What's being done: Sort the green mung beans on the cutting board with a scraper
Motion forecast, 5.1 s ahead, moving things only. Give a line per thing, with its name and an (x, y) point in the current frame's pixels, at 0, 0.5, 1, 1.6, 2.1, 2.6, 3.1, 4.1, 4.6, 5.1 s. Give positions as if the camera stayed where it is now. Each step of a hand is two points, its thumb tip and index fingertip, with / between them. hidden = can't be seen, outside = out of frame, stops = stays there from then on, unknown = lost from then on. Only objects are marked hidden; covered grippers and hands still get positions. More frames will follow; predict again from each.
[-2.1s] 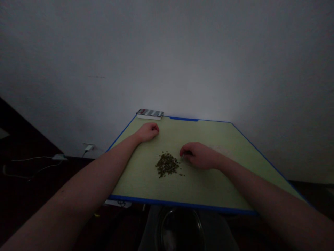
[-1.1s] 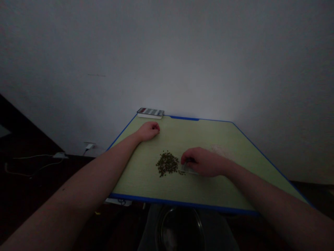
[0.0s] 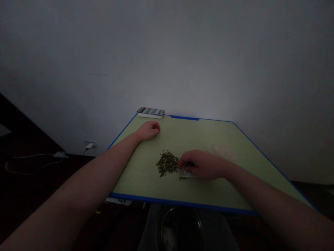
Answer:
clear plastic scraper: (186, 174) (185, 176) (186, 194) (188, 182) (188, 174) (198, 169) (192, 167) (192, 161) (183, 156) (198, 173)
right hand: (189, 169)/(180, 170) (186, 171)/(178, 172) (189, 189)/(179, 191) (191, 177)/(183, 173) (188, 168)/(182, 165) (199, 162)/(194, 160) (192, 161)/(187, 158) (191, 157)/(184, 157) (183, 153)/(176, 154) (197, 166)/(190, 166)

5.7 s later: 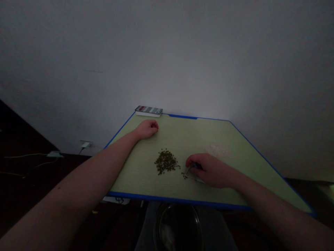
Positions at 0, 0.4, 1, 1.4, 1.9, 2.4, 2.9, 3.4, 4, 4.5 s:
clear plastic scraper: (194, 174) (193, 173) (190, 172) (190, 175) (198, 173) (190, 171) (201, 163) (188, 164) (186, 170) (202, 159)
right hand: (194, 170)/(188, 170) (196, 169)/(189, 169) (193, 168)/(185, 167) (194, 171)/(186, 171) (200, 167)/(194, 167) (192, 167)/(184, 166) (203, 156)/(197, 154) (190, 161)/(184, 160) (190, 166)/(182, 165) (202, 153)/(196, 152)

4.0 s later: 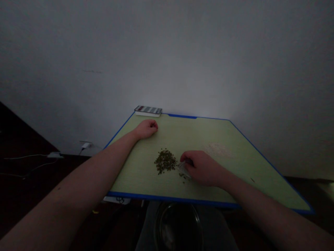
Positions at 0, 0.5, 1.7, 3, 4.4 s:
clear plastic scraper: (185, 169) (201, 159) (184, 163) (187, 165) (181, 183)
left hand: (155, 130)/(156, 130) (155, 130)/(156, 130) (150, 126)/(143, 131) stops
right hand: (189, 165)/(181, 164) (201, 153)/(196, 151) (186, 160)/(179, 159) (190, 162)/(184, 161) (183, 177)/(175, 179)

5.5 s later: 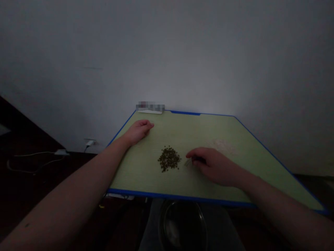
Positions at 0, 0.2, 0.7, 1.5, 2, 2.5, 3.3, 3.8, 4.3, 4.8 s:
clear plastic scraper: (192, 166) (186, 175) (198, 166) (202, 167) (189, 159) (190, 168) (205, 150) (185, 145) (197, 157) (196, 158)
right hand: (196, 163)/(186, 160) (188, 170)/(179, 170) (201, 160)/(193, 157) (202, 157)/(195, 154) (191, 155)/(183, 153) (192, 164)/(183, 165) (207, 146)/(201, 143) (185, 140)/(178, 139) (199, 153)/(193, 151) (199, 153)/(193, 150)

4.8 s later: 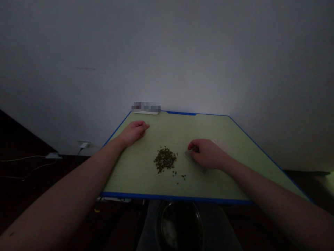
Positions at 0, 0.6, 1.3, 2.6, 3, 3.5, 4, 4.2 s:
clear plastic scraper: (192, 158) (186, 152) (190, 157) (184, 154) (189, 162) (185, 166) (183, 163) (190, 162)
right hand: (195, 153)/(189, 151) (188, 149)/(182, 147) (193, 152)/(187, 150) (187, 150)/(180, 149) (192, 159)/(185, 158) (189, 161)/(182, 160) (187, 160)/(180, 158) (194, 156)/(187, 154)

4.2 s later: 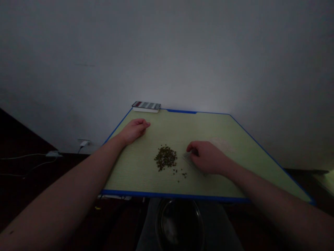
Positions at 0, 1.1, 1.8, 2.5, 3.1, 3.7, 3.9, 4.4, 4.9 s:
clear plastic scraper: (190, 160) (187, 160) (189, 152) (187, 164) (188, 172) (182, 167) (192, 169) (194, 160) (186, 165)
right hand: (195, 155)/(188, 153) (189, 157)/(183, 155) (192, 148)/(186, 146) (191, 161)/(184, 161) (191, 168)/(184, 168) (186, 164)/(180, 165) (194, 161)/(188, 161) (197, 154)/(191, 152) (188, 162)/(181, 161)

